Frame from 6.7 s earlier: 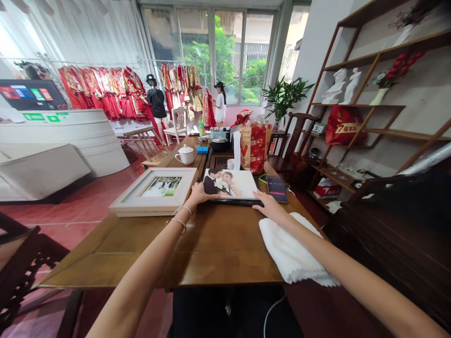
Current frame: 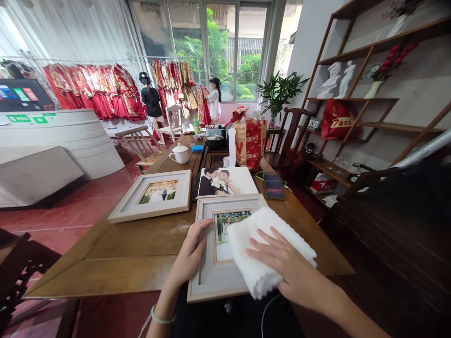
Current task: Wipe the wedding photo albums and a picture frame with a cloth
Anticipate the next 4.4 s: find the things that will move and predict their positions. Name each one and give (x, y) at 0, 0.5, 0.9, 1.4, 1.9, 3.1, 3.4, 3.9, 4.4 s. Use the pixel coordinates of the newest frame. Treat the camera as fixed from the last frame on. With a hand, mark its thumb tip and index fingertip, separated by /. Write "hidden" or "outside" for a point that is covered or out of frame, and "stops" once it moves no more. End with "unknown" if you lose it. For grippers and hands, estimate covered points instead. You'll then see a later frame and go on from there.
white cloth: (269, 248) (276, 223) (262, 214) (285, 237) (252, 234) (276, 275) (263, 242) (270, 283) (268, 205)
right hand: (287, 279)/(245, 252) (290, 249)/(260, 226) (266, 239)/(239, 216) (304, 273)/(264, 247) (265, 261)/(229, 239) (305, 306)/(249, 282) (260, 271)/(235, 240) (281, 324)/(237, 306) (266, 221)/(248, 201)

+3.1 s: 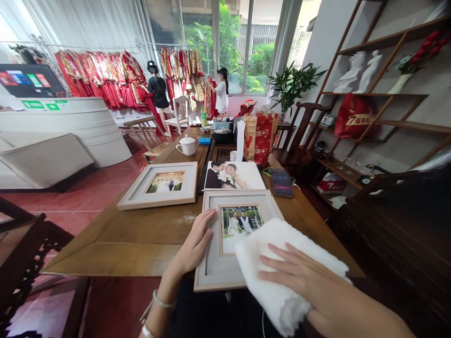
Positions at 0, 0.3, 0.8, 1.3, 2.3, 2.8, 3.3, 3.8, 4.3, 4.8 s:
white cloth: (288, 272) (273, 238) (281, 280) (278, 201) (272, 195) (289, 281) (270, 196) (313, 285) (273, 197) (301, 282)
right hand: (317, 306)/(258, 276) (268, 267)/(243, 234) (293, 321)/(246, 300) (275, 217)/(257, 196) (276, 213)/(257, 195) (320, 325)/(264, 301) (273, 216)/(249, 198) (344, 336)/(274, 302) (274, 215)/(252, 198) (334, 329)/(272, 297)

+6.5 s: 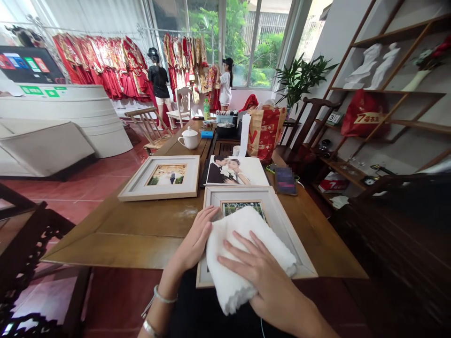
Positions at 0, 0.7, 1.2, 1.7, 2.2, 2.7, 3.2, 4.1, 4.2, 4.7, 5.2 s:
white cloth: (247, 255) (293, 219) (233, 191) (252, 194) (274, 270) (286, 206) (300, 263) (291, 276) (307, 244) (280, 196) (280, 257)
right hand: (259, 296)/(216, 259) (304, 244)/(272, 221) (238, 206)/(216, 195) (253, 213)/(232, 199) (311, 308)/(249, 279) (286, 225)/(261, 204) (326, 297)/(271, 268) (322, 311)/(260, 286) (318, 271)/(273, 246) (274, 214)/(254, 192) (291, 284)/(257, 255)

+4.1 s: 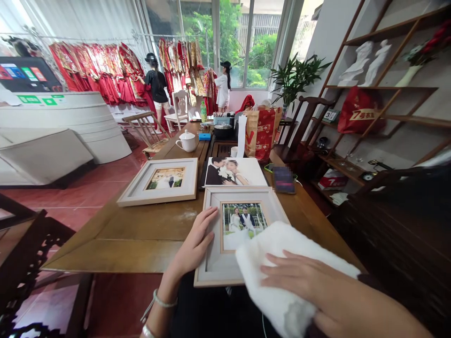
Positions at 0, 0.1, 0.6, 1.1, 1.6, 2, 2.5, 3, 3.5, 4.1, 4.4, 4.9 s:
white cloth: (289, 274) (305, 242) (277, 195) (278, 255) (274, 192) (296, 278) (296, 225) (291, 258) (270, 189) (292, 218) (269, 202) (292, 267)
right hand: (319, 306)/(259, 285) (316, 267)/(271, 245) (272, 213)/(252, 192) (290, 281)/(255, 255) (278, 212)/(254, 195) (327, 311)/(273, 294) (308, 255)/(273, 224) (312, 280)/(276, 255) (271, 206)/(250, 189) (311, 243)/(273, 221) (271, 224)/(241, 201) (318, 293)/(260, 266)

